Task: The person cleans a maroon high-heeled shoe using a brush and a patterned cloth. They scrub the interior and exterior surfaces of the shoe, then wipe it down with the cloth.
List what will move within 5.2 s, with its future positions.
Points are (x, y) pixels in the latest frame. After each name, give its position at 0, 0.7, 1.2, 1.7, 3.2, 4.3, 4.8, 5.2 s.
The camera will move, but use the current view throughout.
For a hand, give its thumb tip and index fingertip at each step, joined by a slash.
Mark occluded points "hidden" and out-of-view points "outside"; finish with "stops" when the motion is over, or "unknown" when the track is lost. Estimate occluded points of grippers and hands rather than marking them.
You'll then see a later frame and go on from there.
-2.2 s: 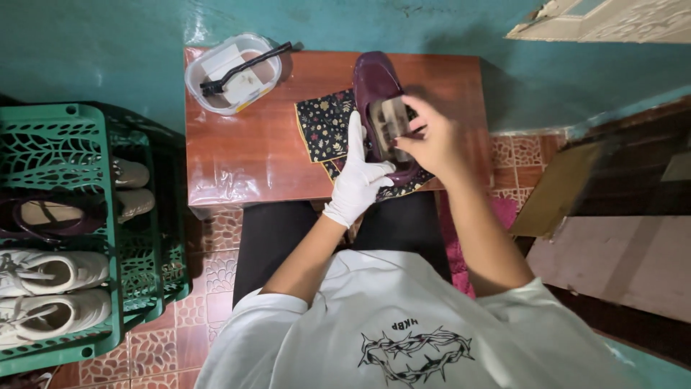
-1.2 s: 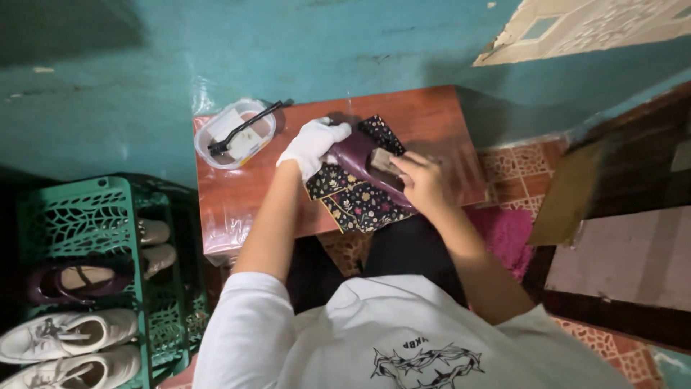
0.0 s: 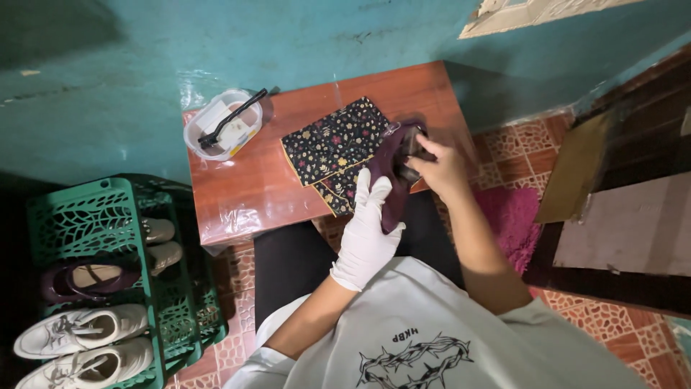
maroon high-heeled shoe: (393, 173) (393, 169) (382, 165) stops
wide shoe brush: (413, 157) (409, 159) (397, 147) (390, 151) (402, 150) (404, 144) stops
left hand: (400, 229)/(386, 179) (400, 225)/(397, 189) (397, 220)/(384, 189) (396, 218)/(381, 187) (397, 217)/(384, 183) (386, 216)/(372, 182) (389, 214)/(380, 180) (384, 210)/(373, 176)
right hand: (409, 159)/(418, 135) (411, 152)/(414, 140) (389, 146)/(397, 131) (379, 155)/(384, 140) (393, 146)/(399, 131) (410, 149)/(414, 135) (404, 148)/(410, 133) (409, 153)/(411, 136)

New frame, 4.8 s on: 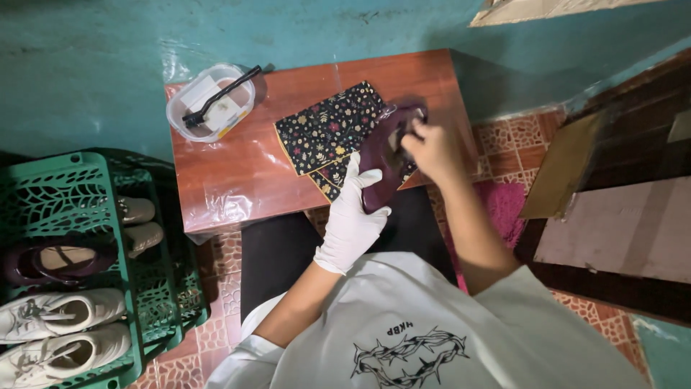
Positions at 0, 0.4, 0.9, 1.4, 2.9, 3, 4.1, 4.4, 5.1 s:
maroon high-heeled shoe: (387, 156) (385, 153) (374, 154) (382, 152) (386, 155) (381, 153) (372, 142) (372, 141) (372, 136)
wide shoe brush: (404, 138) (406, 135) (410, 140) (408, 142) (410, 153) (401, 158) (381, 145) (391, 136) (382, 142)
left hand: (388, 210)/(380, 174) (382, 206)/(373, 169) (353, 201)/(346, 163) (363, 201)/(360, 164) (363, 203)/(364, 167) (358, 200)/(358, 164) (364, 179)/(340, 142) (361, 180)/(338, 137) (358, 177)/(337, 136)
right hand: (405, 140)/(412, 124) (410, 146)/(413, 128) (412, 155)/(414, 133) (406, 155)/(419, 129) (410, 169)/(411, 151) (406, 176)/(407, 157) (379, 167)/(382, 143) (391, 150)/(394, 134) (373, 168)/(375, 146)

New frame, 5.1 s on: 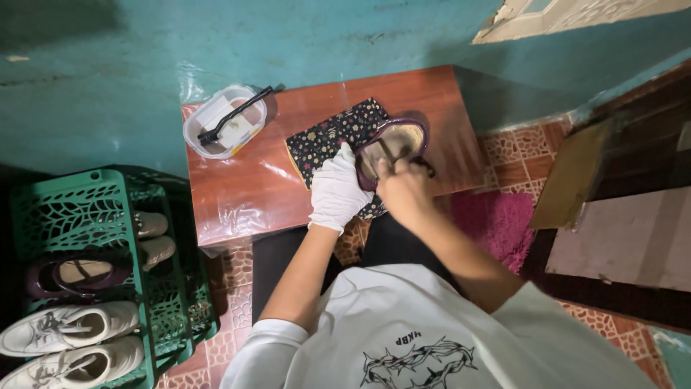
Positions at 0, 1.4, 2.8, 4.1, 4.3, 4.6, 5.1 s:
maroon high-heeled shoe: (381, 153) (371, 157) (369, 153) (326, 181) (296, 188) (250, 201) (234, 200)
wide shoe brush: (390, 159) (383, 146) (389, 166) (421, 81) stops
black floral cloth: (340, 136) (340, 136) (340, 136) (340, 136) (371, 163) (358, 168) (506, 145)
left hand: (367, 194)/(347, 155) (343, 175)/(342, 146) (338, 169)/(333, 145) (320, 228)/(288, 179) (284, 236)/(250, 191) (249, 251)/(210, 208) (236, 254)/(206, 226)
right hand: (381, 184)/(384, 163) (385, 166)/(383, 146) (405, 183)/(394, 169) (415, 86)/(419, 89) (389, 115)/(402, 111) (377, 144)/(388, 135) (457, 70)/(464, 69)

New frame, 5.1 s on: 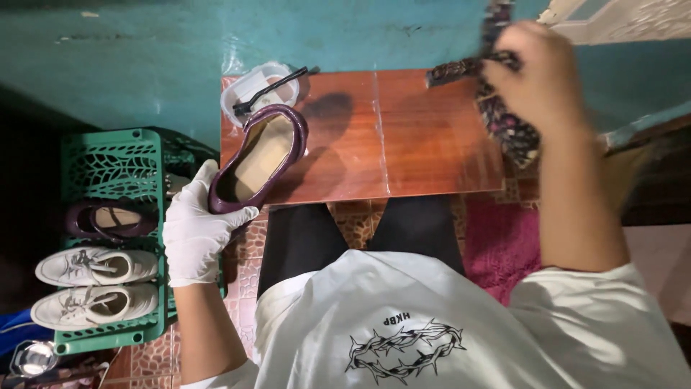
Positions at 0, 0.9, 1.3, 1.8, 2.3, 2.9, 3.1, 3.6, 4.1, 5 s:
maroon high-heeled shoe: (259, 160) (181, 197) (151, 200) (161, 174) (328, 112) (376, 110) (376, 109) (375, 117) (375, 116) (375, 123)
black floral cloth: (505, 108) (354, 68) (342, 136) (288, 150) (371, 147) (380, 145) (377, 146) (398, 134) (364, 120) (394, 127)
left hand: (255, 209)/(232, 180) (189, 250)/(153, 224) (163, 252)/(115, 217) (169, 233)/(128, 210) (309, 161)/(287, 93) (362, 158)/(337, 102) (364, 147)/(322, 103) (381, 169)/(357, 131) (372, 183)/(346, 119) (378, 179)/(368, 143)
right hand: (487, 63)/(494, 62) (388, 63)/(375, 43) (296, 155)/(292, 148) (300, 113)/(293, 115) (354, 206)/(338, 182) (397, 144)/(420, 141) (390, 156)/(405, 146) (415, 135)/(417, 139) (364, 147)/(369, 126) (396, 157)/(390, 133)

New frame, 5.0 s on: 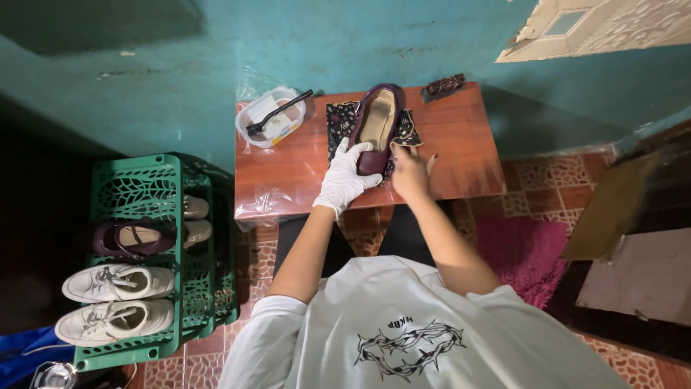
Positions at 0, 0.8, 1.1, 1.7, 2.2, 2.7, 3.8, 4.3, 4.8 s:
maroon high-heeled shoe: (377, 130) (381, 127) (368, 130) (359, 135) (350, 139) (353, 138) (359, 135) (359, 135) (386, 145)
black floral cloth: (394, 132) (368, 116) (387, 138) (380, 129) (365, 131) (364, 115) (367, 134) (357, 122) (362, 119)
left hand: (381, 181)/(371, 149) (380, 179)/(362, 153) (367, 177)/(355, 148) (343, 175)/(343, 156) (343, 175)/(342, 156) (343, 177)/(341, 159) (350, 180)/(342, 162) (355, 179)/(345, 160) (379, 197)/(364, 171)
right hand: (399, 164)/(393, 142) (393, 148)/(392, 132) (384, 141)/(384, 120) (410, 139)/(414, 124) (385, 153)/(382, 135) (368, 158)/(355, 140) (425, 138)/(429, 126) (381, 144)/(377, 128) (423, 109)/(427, 101)

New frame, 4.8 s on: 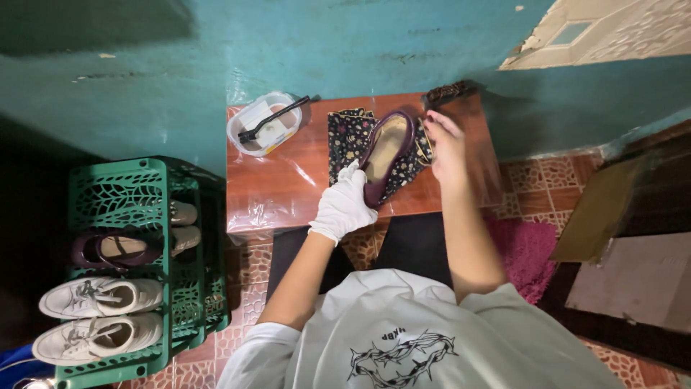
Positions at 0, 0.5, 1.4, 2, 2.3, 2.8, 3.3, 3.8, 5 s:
maroon high-heeled shoe: (387, 158) (387, 158) (361, 154) (345, 177) (339, 173) (349, 163) (348, 163) (350, 163) (348, 152)
black floral cloth: (365, 146) (365, 146) (404, 152) (426, 143) (397, 142) (394, 154) (393, 151) (409, 142) (371, 137)
left hand: (378, 212)/(363, 184) (376, 215)/(364, 186) (360, 192)/(348, 176) (321, 206)/(319, 191) (328, 193)/(325, 177) (344, 182)/(333, 155) (342, 195)/(344, 165) (347, 190)/(343, 168) (356, 170)/(337, 160)
right hand: (424, 120)/(428, 110) (409, 128)/(413, 116) (420, 145)/(433, 145) (414, 148)/(423, 143) (378, 158)/(379, 142) (399, 153)/(396, 142) (381, 152)/(379, 143) (397, 161)/(394, 154) (362, 164)/(353, 155)

